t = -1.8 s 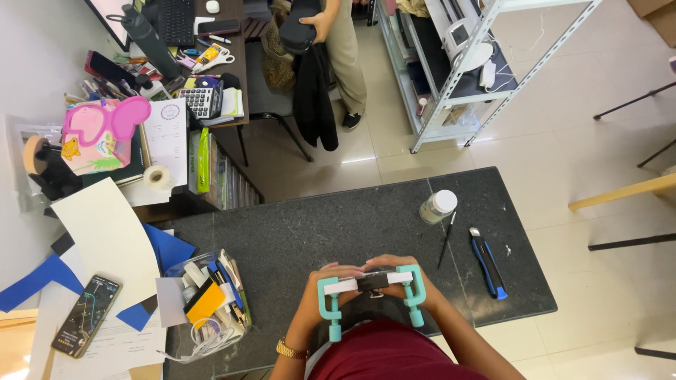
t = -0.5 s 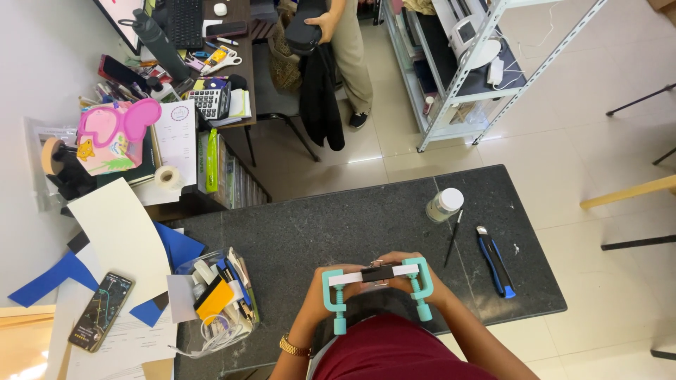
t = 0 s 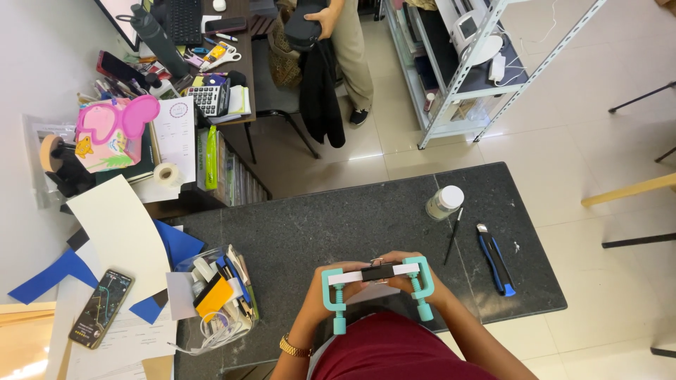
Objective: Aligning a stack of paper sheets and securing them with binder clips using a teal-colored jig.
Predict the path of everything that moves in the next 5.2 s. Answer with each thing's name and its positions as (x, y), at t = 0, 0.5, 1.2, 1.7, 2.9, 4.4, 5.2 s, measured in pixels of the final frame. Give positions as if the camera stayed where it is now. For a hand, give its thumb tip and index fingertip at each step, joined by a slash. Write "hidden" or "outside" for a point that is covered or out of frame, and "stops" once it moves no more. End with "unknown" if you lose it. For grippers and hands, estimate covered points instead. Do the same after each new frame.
white paper stack with teal clamps and black binder clip: (376, 274) (375, 276) (375, 273) (374, 270) (372, 272) (387, 292) (393, 306)
left hand: (368, 283)/(370, 267) (367, 285)/(369, 266) (368, 281)/(369, 263) (366, 279)/(368, 261) (365, 280)/(367, 267) (373, 301)/(391, 298) (378, 315)/(378, 295)
right hand: (381, 280)/(374, 265) (380, 280)/(373, 264) (379, 278)/(373, 262) (379, 275)/(372, 261) (378, 275)/(374, 259) (425, 294)/(397, 291) (409, 302)/(399, 282)

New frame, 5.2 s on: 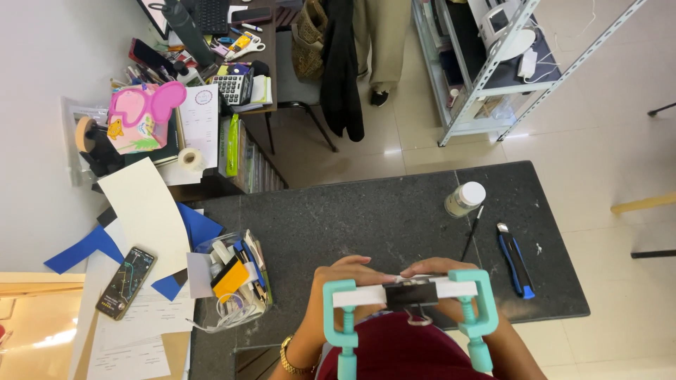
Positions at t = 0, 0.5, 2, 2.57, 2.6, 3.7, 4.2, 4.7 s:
white paper stack with teal clamps and black binder clip: (407, 294) (412, 280) (379, 258) stops
left hand: (392, 300)/(392, 281) (388, 281)/(376, 290) (347, 243)/(343, 239) (347, 245)/(344, 240) (347, 244)/(343, 239) (326, 277)/(320, 261) stops
right hand: (423, 291)/(414, 271) (431, 271)/(441, 246) (400, 239)/(405, 227) stops

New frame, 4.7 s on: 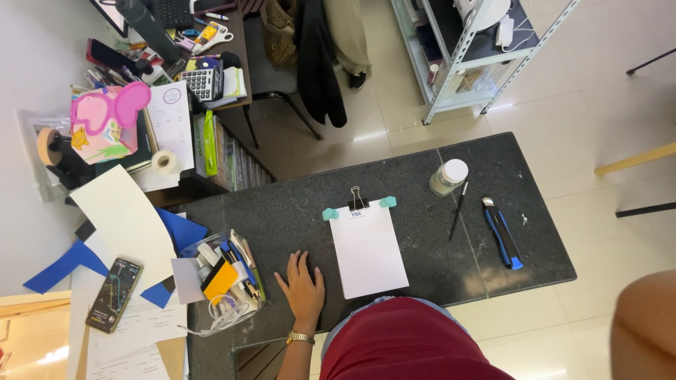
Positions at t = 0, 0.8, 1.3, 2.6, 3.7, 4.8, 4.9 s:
left hand: (315, 269)/(307, 253) (337, 242)/(329, 232) (339, 246)/(330, 232) (326, 224)/(325, 211) stops
right hand: (644, 213)/(631, 149) (398, 226)/(398, 218) (410, 221)/(404, 221) (391, 210)/(389, 199) (392, 215)/(393, 202) stops

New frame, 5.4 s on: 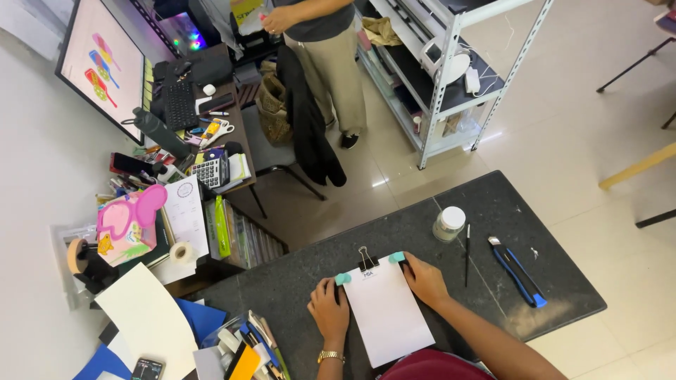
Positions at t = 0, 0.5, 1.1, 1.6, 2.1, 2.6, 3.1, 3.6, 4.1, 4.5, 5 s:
right hand: (405, 266)/(402, 253) (406, 266)/(402, 253) (408, 267)/(403, 253) (409, 269)/(404, 258) (409, 269)/(404, 259) (409, 269)/(405, 258) (409, 269)/(403, 259) (408, 271)/(404, 266) stops

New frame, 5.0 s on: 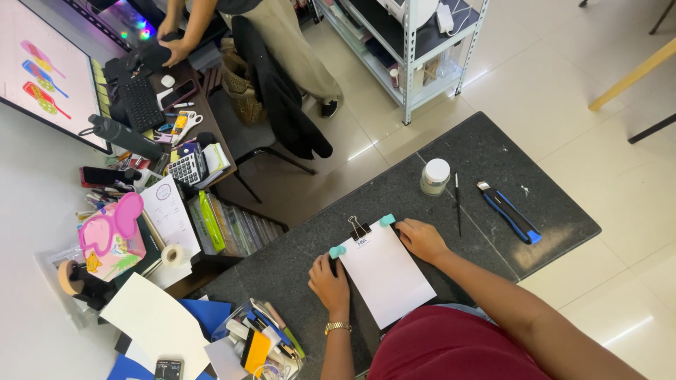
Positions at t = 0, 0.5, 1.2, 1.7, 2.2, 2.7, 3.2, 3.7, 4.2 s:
left hand: (337, 261)/(329, 252) (337, 259)/(330, 251) (337, 258)/(329, 251) (286, 247)/(259, 242) (237, 231)/(204, 216) (329, 274)/(311, 264) stops

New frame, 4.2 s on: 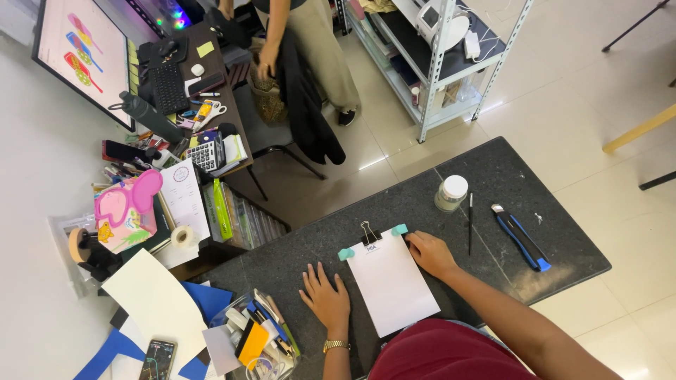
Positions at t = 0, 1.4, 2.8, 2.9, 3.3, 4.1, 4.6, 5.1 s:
left hand: (335, 275)/(319, 262) (335, 275)/(319, 263) (370, 273)/(346, 261) (371, 273)/(346, 262) (371, 272)/(346, 261) (371, 273)/(346, 261) (385, 303)/(356, 278) (402, 327)/(395, 296)
right hand: (411, 243)/(407, 241) (411, 243)/(407, 240) (407, 253)/(403, 245) (404, 256)/(403, 245) (402, 258)/(404, 243) (402, 260)/(404, 245) (408, 312)/(398, 275) (406, 304)/(398, 303)

